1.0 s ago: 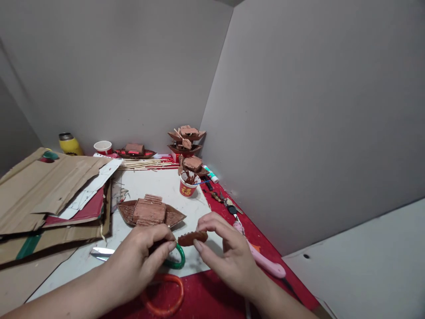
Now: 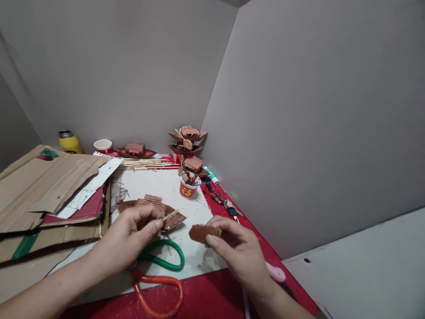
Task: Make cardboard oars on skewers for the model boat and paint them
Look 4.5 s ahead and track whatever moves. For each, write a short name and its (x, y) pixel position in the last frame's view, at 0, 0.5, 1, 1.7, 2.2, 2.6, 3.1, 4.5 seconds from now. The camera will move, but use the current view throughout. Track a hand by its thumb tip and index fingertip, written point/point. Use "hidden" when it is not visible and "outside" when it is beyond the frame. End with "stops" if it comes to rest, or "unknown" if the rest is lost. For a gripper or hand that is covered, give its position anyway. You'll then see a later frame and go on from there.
oval cardboard oar blade: (204, 234) (192, 235) (185, 240) (186, 245) (185, 248) (184, 248) (185, 256) (191, 260)
short wooden skewer: (166, 218) (168, 236) (163, 243) (170, 243) (170, 247) (158, 244) (161, 248) (178, 257)
pink hot glue gun: (275, 273) (275, 273) (275, 273) (275, 273) (275, 273) (275, 273) (275, 273) (275, 291)
left hand: (166, 219)/(168, 230) (168, 239)/(170, 246) (171, 246)/(170, 256) (170, 247)/(166, 263) (169, 249)/(166, 265) (167, 243)/(159, 260) (171, 247)/(164, 263) (166, 265)/(176, 261)
right hand: (206, 237)/(207, 236) (194, 237)/(192, 224) (187, 243)/(185, 220) (189, 253)/(180, 221) (189, 256)/(178, 223) (190, 241)/(182, 224) (183, 252)/(179, 228) (260, 304)/(248, 291)

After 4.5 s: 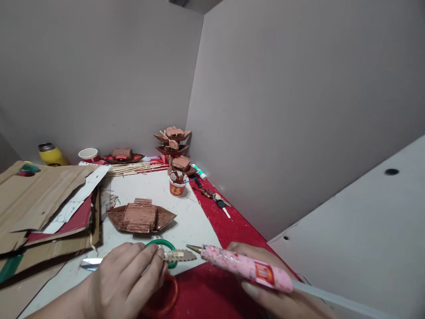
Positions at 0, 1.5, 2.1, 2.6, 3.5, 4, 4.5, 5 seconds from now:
oval cardboard oar blade: (180, 255) (179, 261) (180, 260) (181, 263) (179, 258) (179, 252) (186, 256) (198, 271)
short wooden skewer: (167, 254) (169, 254) (168, 255) (168, 257) (170, 257) (160, 252) (160, 260) (165, 259)
pink hot glue gun: (242, 267) (232, 290) (234, 292) (234, 293) (232, 292) (224, 240) (210, 226) (210, 226)
left hand: (157, 264)/(165, 258) (167, 260)/(173, 259) (168, 260)/(172, 260) (167, 260)/(174, 261) (166, 261)/(173, 260) (167, 252)/(167, 263) (170, 259)/(170, 269) (168, 259)/(172, 271)
right hand: (240, 284)/(233, 275) (232, 305)/(229, 294) (234, 299)/(232, 296) (236, 301)/(231, 298) (232, 296)/(235, 301) (233, 246)/(231, 241) (189, 271)/(186, 259) (205, 274)/(212, 276)

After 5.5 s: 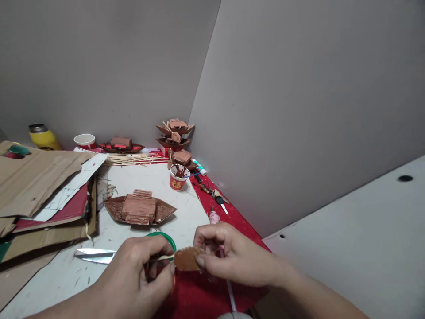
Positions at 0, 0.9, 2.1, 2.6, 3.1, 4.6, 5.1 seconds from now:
oval cardboard oar blade: (189, 259) (186, 260) (183, 261) (192, 240) (194, 253) (187, 255) (189, 271)
short wooden skewer: (166, 257) (157, 263) (169, 257) (165, 242) (166, 249) (161, 234) (164, 240)
left hand: (169, 264)/(171, 273) (183, 262)/(170, 271) (173, 262)/(167, 265) (168, 247)/(161, 261) (170, 250)/(160, 268) (159, 215)/(150, 232) (172, 225)/(161, 235)
right hand: (199, 263)/(201, 261) (190, 265)/(188, 264) (189, 265)/(185, 260) (190, 238)/(193, 239) (188, 246)/(192, 250) (201, 215)/(193, 215) (169, 248)/(168, 247)

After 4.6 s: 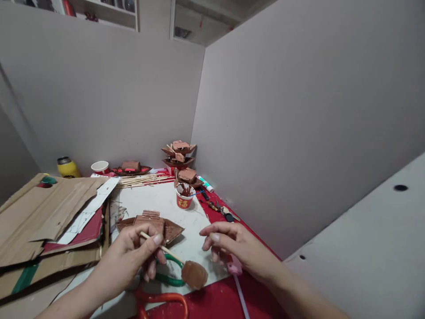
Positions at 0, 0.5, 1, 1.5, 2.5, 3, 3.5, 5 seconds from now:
oval cardboard oar blade: (194, 275) (198, 293) (202, 289) (184, 279) (181, 262) (187, 302) (185, 304) (188, 310)
short wooden skewer: (169, 253) (173, 261) (182, 245) (165, 242) (162, 237) (169, 255) (169, 260) (170, 263)
thin blue paintbrush: (198, 193) (198, 193) (198, 193) (205, 202) (213, 192) (202, 229) (204, 241) (201, 232)
left hand: (166, 234)/(159, 252) (179, 244)/(170, 256) (176, 237)/(170, 242) (163, 224)/(159, 233) (154, 216)/(150, 225) (166, 228)/(159, 242) (164, 230)/(157, 245) (162, 229)/(152, 246)
right hand: (206, 234)/(201, 235) (178, 269)/(178, 269) (179, 252)/(186, 257) (209, 203)/(213, 210) (231, 181)/(229, 186) (218, 201)/(217, 208) (217, 208)/(216, 216) (218, 210)/(216, 215)

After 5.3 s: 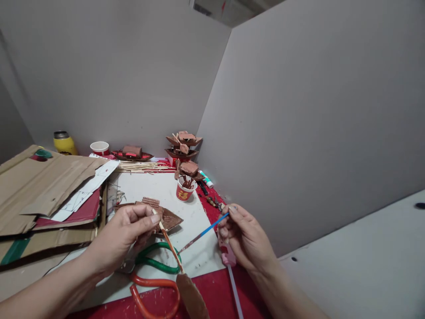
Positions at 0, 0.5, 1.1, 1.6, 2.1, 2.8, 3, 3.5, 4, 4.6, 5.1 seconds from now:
oval cardboard oar blade: (192, 298) (181, 276) (127, 277) (136, 285) (141, 286) (169, 289) (175, 290) (174, 290) (178, 287) stops
short wooden skewer: (173, 249) (162, 233) (131, 231) (141, 239) (144, 240) (161, 249) (166, 255) (165, 253) (167, 252) stops
thin blue paintbrush: (206, 230) (207, 217) (190, 226) (191, 224) (199, 228) (200, 225) (200, 225) (201, 238) (198, 233) (198, 230) (194, 224)
left hand: (163, 215)/(153, 230) (151, 202)/(136, 219) (137, 199)/(127, 207) (147, 208)/(138, 218) (149, 210)/(140, 220) (157, 213)/(153, 226) (162, 220)/(157, 233) (159, 217)/(156, 230) (159, 220)/(160, 230) stops
right hand: (228, 207)/(224, 213) (232, 201)/(230, 205) (213, 216)/(206, 218) (212, 214)/(206, 217) (221, 221)/(216, 221) (230, 218)/(223, 218) (227, 220)/(220, 219) (228, 223)/(221, 226) (226, 219)/(220, 222) (223, 216)/(217, 220) (224, 217)/(217, 218)

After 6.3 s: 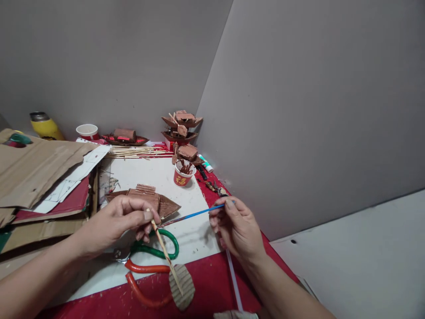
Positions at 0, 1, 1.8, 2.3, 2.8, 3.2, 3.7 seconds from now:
oval cardboard oar blade: (182, 286) (183, 272) (192, 257) (193, 270) (196, 283) (197, 289) (193, 285)
short wooden skewer: (165, 253) (164, 243) (171, 237) (171, 244) (172, 250) (173, 254) (170, 253)
thin blue paintbrush: (193, 214) (194, 216) (204, 233) (204, 233) (195, 218) (193, 217) (196, 222)
left hand: (156, 214)/(160, 226) (154, 215)/(161, 221) (155, 215)/(164, 218) (156, 214)/(160, 220) (158, 217)/(156, 221) (157, 218)/(158, 225) (156, 217)/(159, 224)

